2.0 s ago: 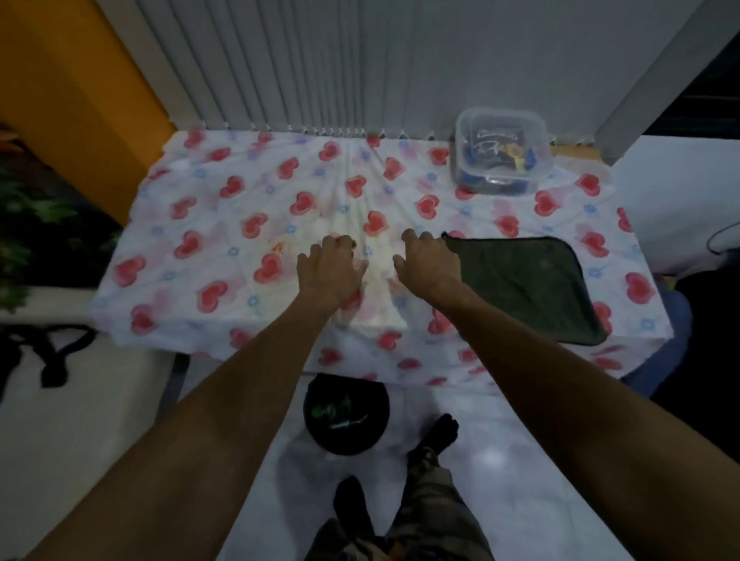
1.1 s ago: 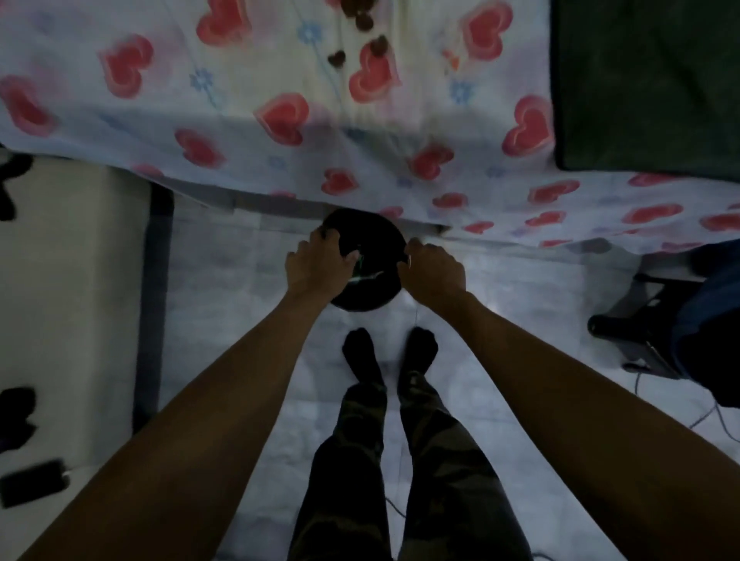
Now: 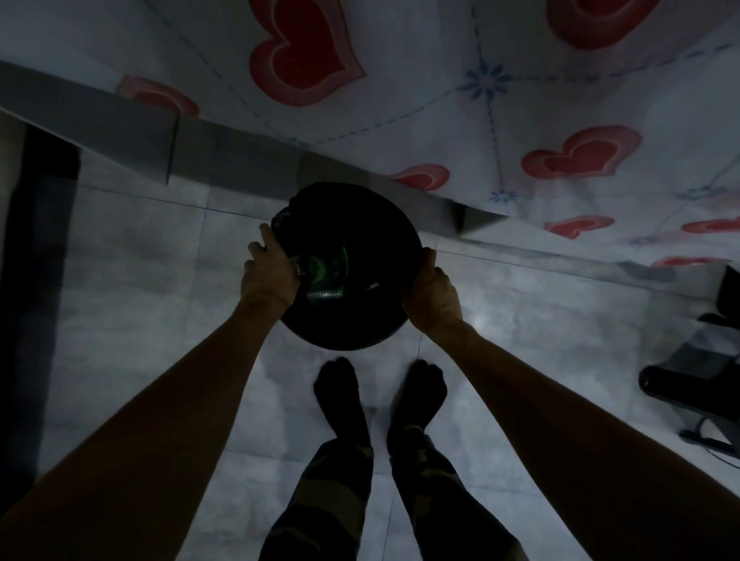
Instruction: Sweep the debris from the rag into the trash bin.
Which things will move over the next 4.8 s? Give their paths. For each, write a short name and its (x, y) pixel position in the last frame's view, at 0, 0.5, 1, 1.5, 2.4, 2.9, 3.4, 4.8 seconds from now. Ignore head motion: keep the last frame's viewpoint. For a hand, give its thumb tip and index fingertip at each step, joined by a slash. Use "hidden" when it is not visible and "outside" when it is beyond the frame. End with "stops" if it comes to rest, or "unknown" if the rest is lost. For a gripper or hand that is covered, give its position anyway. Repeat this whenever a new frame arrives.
black round trash bin: (348, 266) (348, 300) hidden hidden hidden hidden hidden hidden
left hand: (297, 269)/(265, 227) (289, 317)/(255, 225) (222, 365)/(193, 242) outside unknown
right hand: (401, 277)/(419, 258) (432, 289)/(447, 262) (550, 339)/(562, 300) outside unknown

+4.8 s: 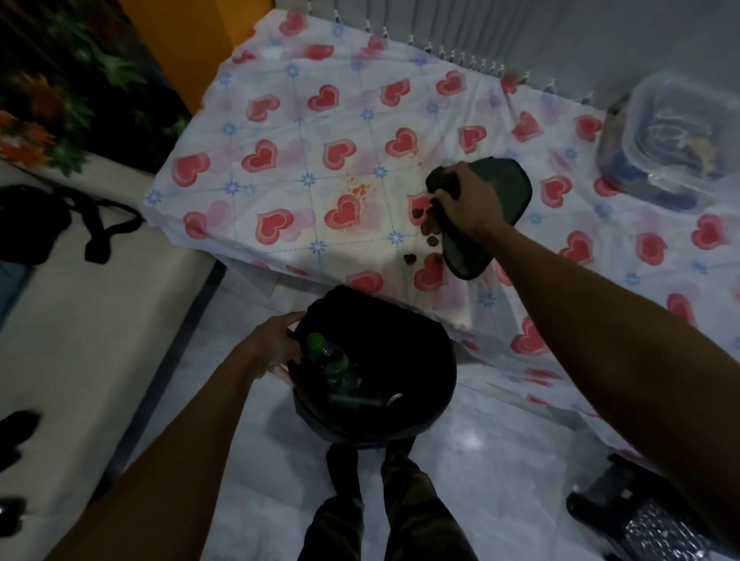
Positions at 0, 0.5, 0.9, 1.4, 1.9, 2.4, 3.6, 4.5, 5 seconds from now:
black round trash bin: (373, 367) (386, 370) (388, 375) (400, 388) (382, 385) (384, 390) (371, 374) (373, 369) (365, 374)
green rag with black trim: (486, 208) (455, 214) (433, 248) (410, 326) (391, 355) (433, 394) (398, 388) (399, 384) (402, 363)
pile of brown crumbs: (429, 228) (415, 241) hidden hidden hidden hidden hidden hidden hidden
left hand: (295, 364)/(311, 321) (311, 361)/(329, 322) (316, 366)/(333, 322) (330, 365)/(348, 320) (315, 379)/(331, 334) (318, 391)/(334, 349) (349, 368)/(335, 346) (359, 357)/(337, 334) (367, 341)/(335, 309)
right hand: (440, 188)/(446, 176) (438, 216)/(418, 214) (418, 270)/(400, 264) (393, 345)/(375, 336) (403, 340)/(391, 330) (453, 375)/(451, 380) (412, 375)/(411, 378) (408, 374)/(406, 380) (409, 369)/(408, 367)

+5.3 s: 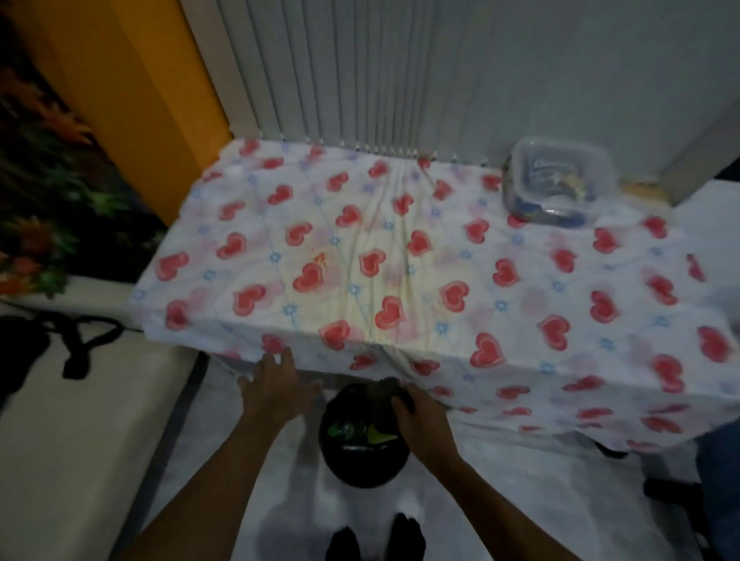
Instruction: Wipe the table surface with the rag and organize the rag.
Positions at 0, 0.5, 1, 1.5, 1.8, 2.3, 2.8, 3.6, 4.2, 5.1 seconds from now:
green rag with black trim: (385, 411) (388, 323) (366, 272) (331, 285) (329, 282) (319, 275) (356, 238) (316, 259) (448, 293) (420, 261)
left hand: (321, 382)/(283, 351) (312, 310)/(279, 284) (298, 313)/(269, 291) (286, 305)/(270, 281) (281, 303)/(272, 276) (278, 299)/(272, 276) (283, 303)/(270, 274) (288, 306)/(275, 280) (288, 310)/(277, 282) (371, 317)/(346, 279)
right hand: (397, 398)/(394, 392) (408, 300)/(408, 301) (369, 257)/(367, 261) (298, 310)/(314, 289) (296, 309)/(307, 286) (289, 303)/(291, 281) (337, 258)/(339, 238) (292, 278)/(304, 261) (440, 311)/(453, 293) (406, 283)/(413, 262)

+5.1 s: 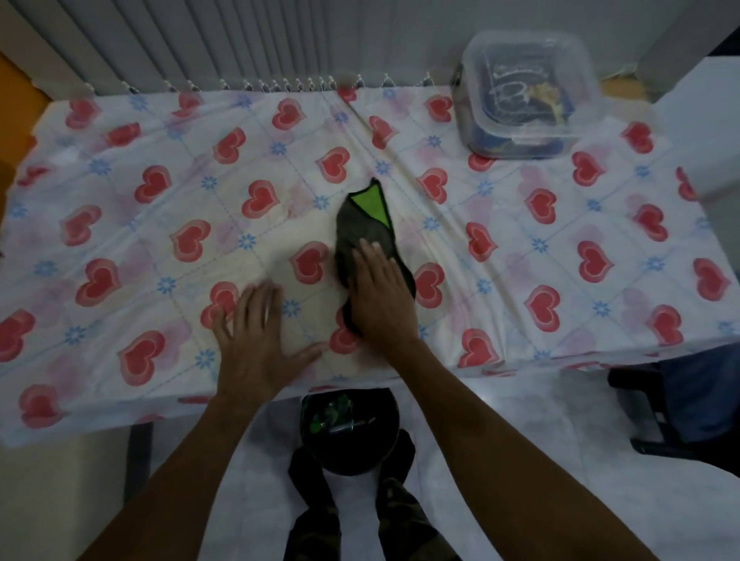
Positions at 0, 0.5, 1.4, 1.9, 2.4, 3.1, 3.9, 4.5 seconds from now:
green rag with black trim: (370, 249) (538, 278) (217, 245) (296, 180) (401, 155) (328, 220) (494, 238) (497, 276)
left hand: (322, 344)/(277, 293) (325, 343)/(278, 295) (249, 307)/(205, 275) (264, 310)/(196, 268) (265, 309)/(195, 266) (327, 303)/(285, 245) (326, 304)/(284, 248) (333, 303)/(289, 246)
right hand: (358, 282)/(361, 251) (512, 307)/(528, 286) (194, 273)/(187, 249) (282, 194)/(281, 167) (389, 157)/(393, 130) (310, 237)/(311, 216) (478, 243)/(489, 224) (490, 272)/(499, 246)

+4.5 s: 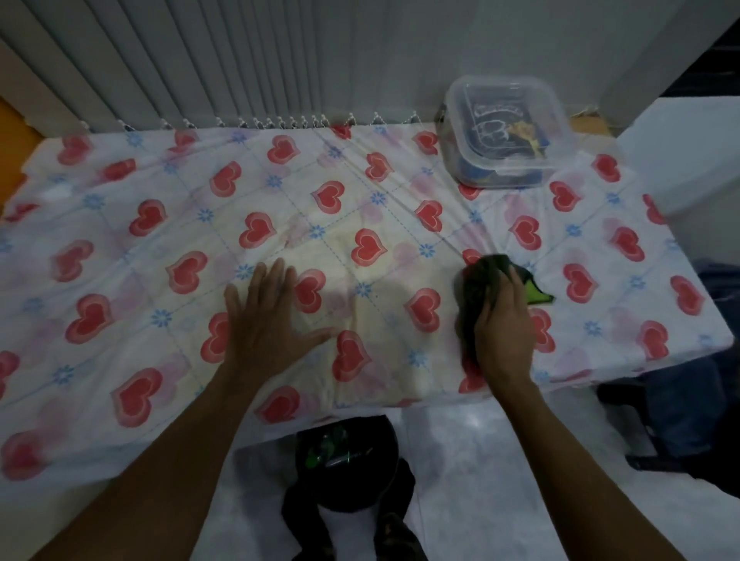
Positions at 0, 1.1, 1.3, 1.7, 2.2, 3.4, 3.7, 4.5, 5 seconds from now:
green rag with black trim: (495, 298) (453, 262) (489, 281) (537, 323) (539, 423) (287, 286) (276, 326) (347, 298) (383, 260)
left hand: (337, 330)/(290, 275) (393, 341)/(375, 266) (411, 338)/(378, 265) (419, 350)/(407, 269) (428, 351)/(416, 281) (245, 348)/(222, 307) (235, 346)/(219, 307) (236, 356)/(219, 312) (388, 275)/(362, 244)
right hand: (488, 295)/(494, 270) (438, 291)/(451, 262) (475, 305)/(487, 281) (519, 352)/(534, 323) (525, 425)/(523, 417) (276, 341)/(272, 321) (283, 389)/(269, 373) (394, 318)/(390, 292) (371, 225)/(385, 229)

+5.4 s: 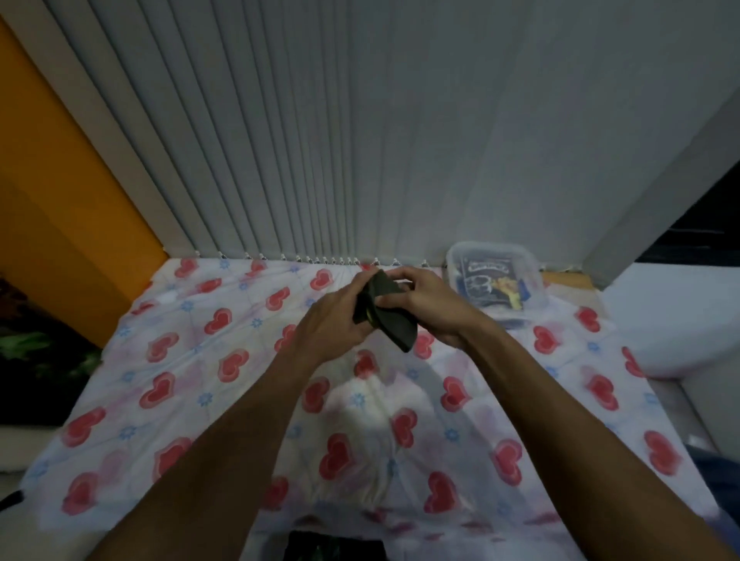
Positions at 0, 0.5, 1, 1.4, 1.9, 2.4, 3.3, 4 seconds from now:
green rag with black trim: (387, 310) (364, 180) (351, 202) (392, 282) (551, 391) (567, 351) (523, 450) (538, 461)
left hand: (383, 317)/(379, 268) (358, 160)/(372, 112) outside/(221, 45) (335, 212)/(333, 128) (456, 320)/(448, 331) (486, 312)/(489, 308) (470, 516)/(454, 494) (478, 480)/(452, 445)
right hand: (377, 300)/(378, 284) (437, 85)/(415, 67) outside (655, 101)/(655, 89) (702, 344)/(694, 335) (668, 333)/(656, 323) (631, 514)/(617, 500) (593, 471)/(589, 454)

